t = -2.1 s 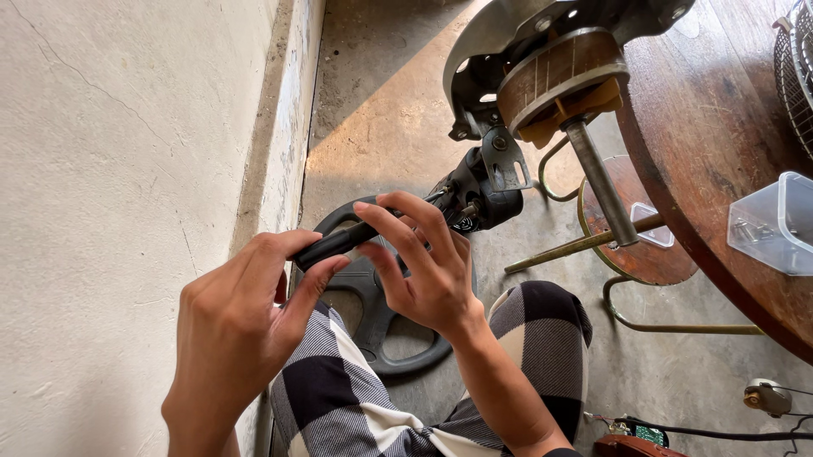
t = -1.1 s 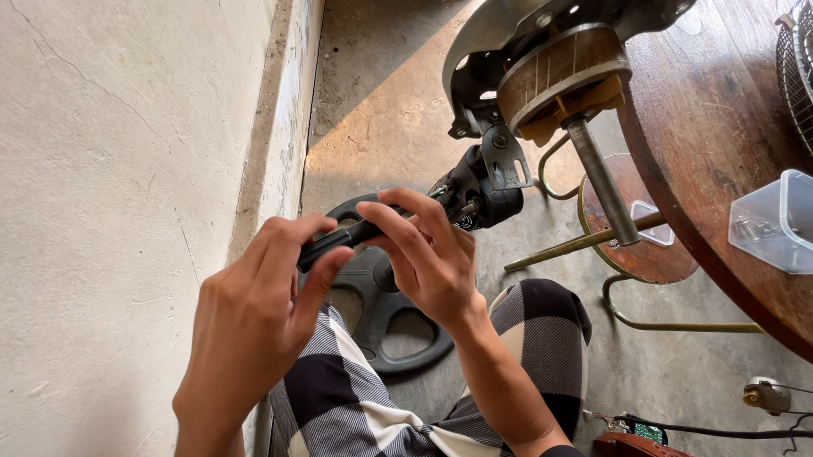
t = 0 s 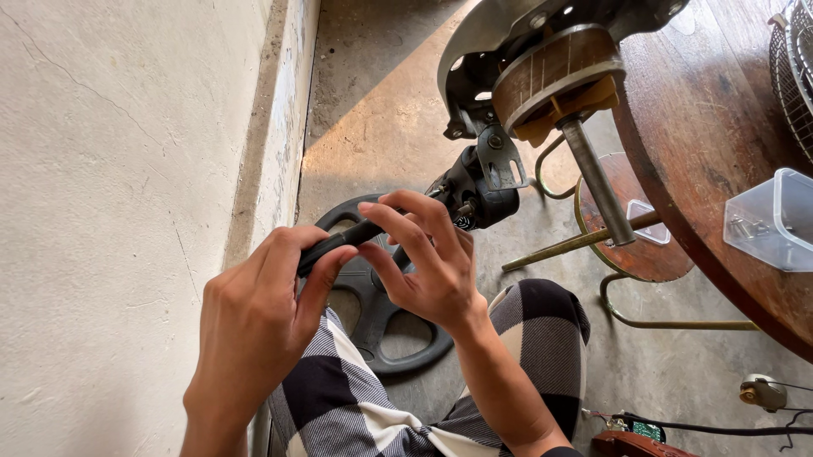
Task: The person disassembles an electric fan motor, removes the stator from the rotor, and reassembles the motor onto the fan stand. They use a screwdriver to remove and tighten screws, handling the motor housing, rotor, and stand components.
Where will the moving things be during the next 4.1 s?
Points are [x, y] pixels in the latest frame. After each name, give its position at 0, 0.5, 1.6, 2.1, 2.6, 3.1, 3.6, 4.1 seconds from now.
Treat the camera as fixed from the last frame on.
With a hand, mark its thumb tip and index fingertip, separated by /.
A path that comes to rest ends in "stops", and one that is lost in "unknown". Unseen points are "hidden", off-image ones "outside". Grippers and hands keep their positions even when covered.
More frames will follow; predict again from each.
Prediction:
black-handled screwdriver: [360, 234] [365, 231] [374, 235] [369, 237] [370, 234] [381, 228] [377, 203] [375, 206]
fan motor assembly on stand: [541, 93] [541, 93] [539, 105] [532, 99] [534, 96] [539, 95] [547, 85] [522, 76]
left hand: [346, 256]/[321, 245] [351, 262]/[334, 230] [370, 230]/[348, 257] [391, 249]/[350, 262] [392, 239]/[361, 248] [398, 241]/[375, 215] [383, 213]/[366, 224] [418, 189]/[418, 174]
right hand: [361, 242]/[372, 207] [378, 240]/[384, 193] [521, 191]/[485, 172] [461, 232]/[471, 184] [466, 222]/[481, 180] [463, 219]/[478, 202] [505, 213]/[485, 181] [499, 183]/[480, 177]

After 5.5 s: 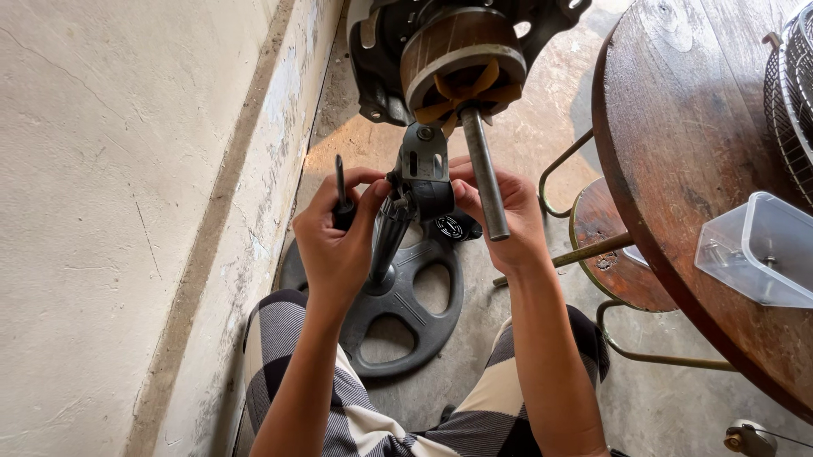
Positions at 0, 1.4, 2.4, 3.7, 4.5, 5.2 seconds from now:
black-handled screwdriver: [343, 206] [341, 215] [322, 235] [338, 242] [336, 236] [338, 232]
fan motor assembly on stand: [455, 81] [435, 78] [317, 117] [392, 84] [428, 83] [512, 116]
left hand: [381, 184]/[379, 180] [377, 185]/[375, 177] [339, 208]/[332, 199] [382, 212]/[376, 202] [380, 201]/[373, 184] [385, 211]/[376, 191]
right hand: [452, 187]/[441, 179] [451, 209]/[434, 181] [426, 217]/[413, 183] [440, 205]/[432, 181] [445, 193]/[437, 174] [483, 160]/[438, 164]

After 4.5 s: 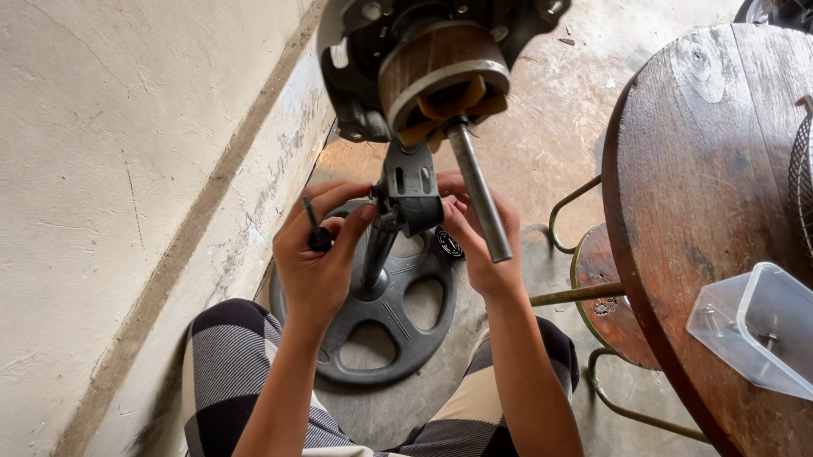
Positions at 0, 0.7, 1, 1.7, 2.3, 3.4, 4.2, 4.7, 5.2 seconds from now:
black-handled screwdriver: [319, 235] [321, 230] [319, 235] [352, 217] [332, 224] [330, 241] [332, 237] [335, 235] [345, 238]
fan motor assembly on stand: [436, 91] [520, 137] [518, 134] [501, 77] [524, 91] [527, 100] stops
left hand: [369, 206]/[364, 187] [372, 216]/[366, 194] [375, 214]/[360, 196] [381, 202]/[369, 196] [368, 215]/[370, 191] [370, 218]/[364, 195] [368, 217]/[366, 188] [377, 221]/[363, 200] [380, 209]/[369, 198]
right hand: [440, 207]/[435, 186] [484, 179]/[438, 176] [459, 199]/[424, 174] [429, 196]/[419, 171] [431, 209]/[424, 182] [423, 219]/[421, 185] [429, 223]/[423, 190] stops

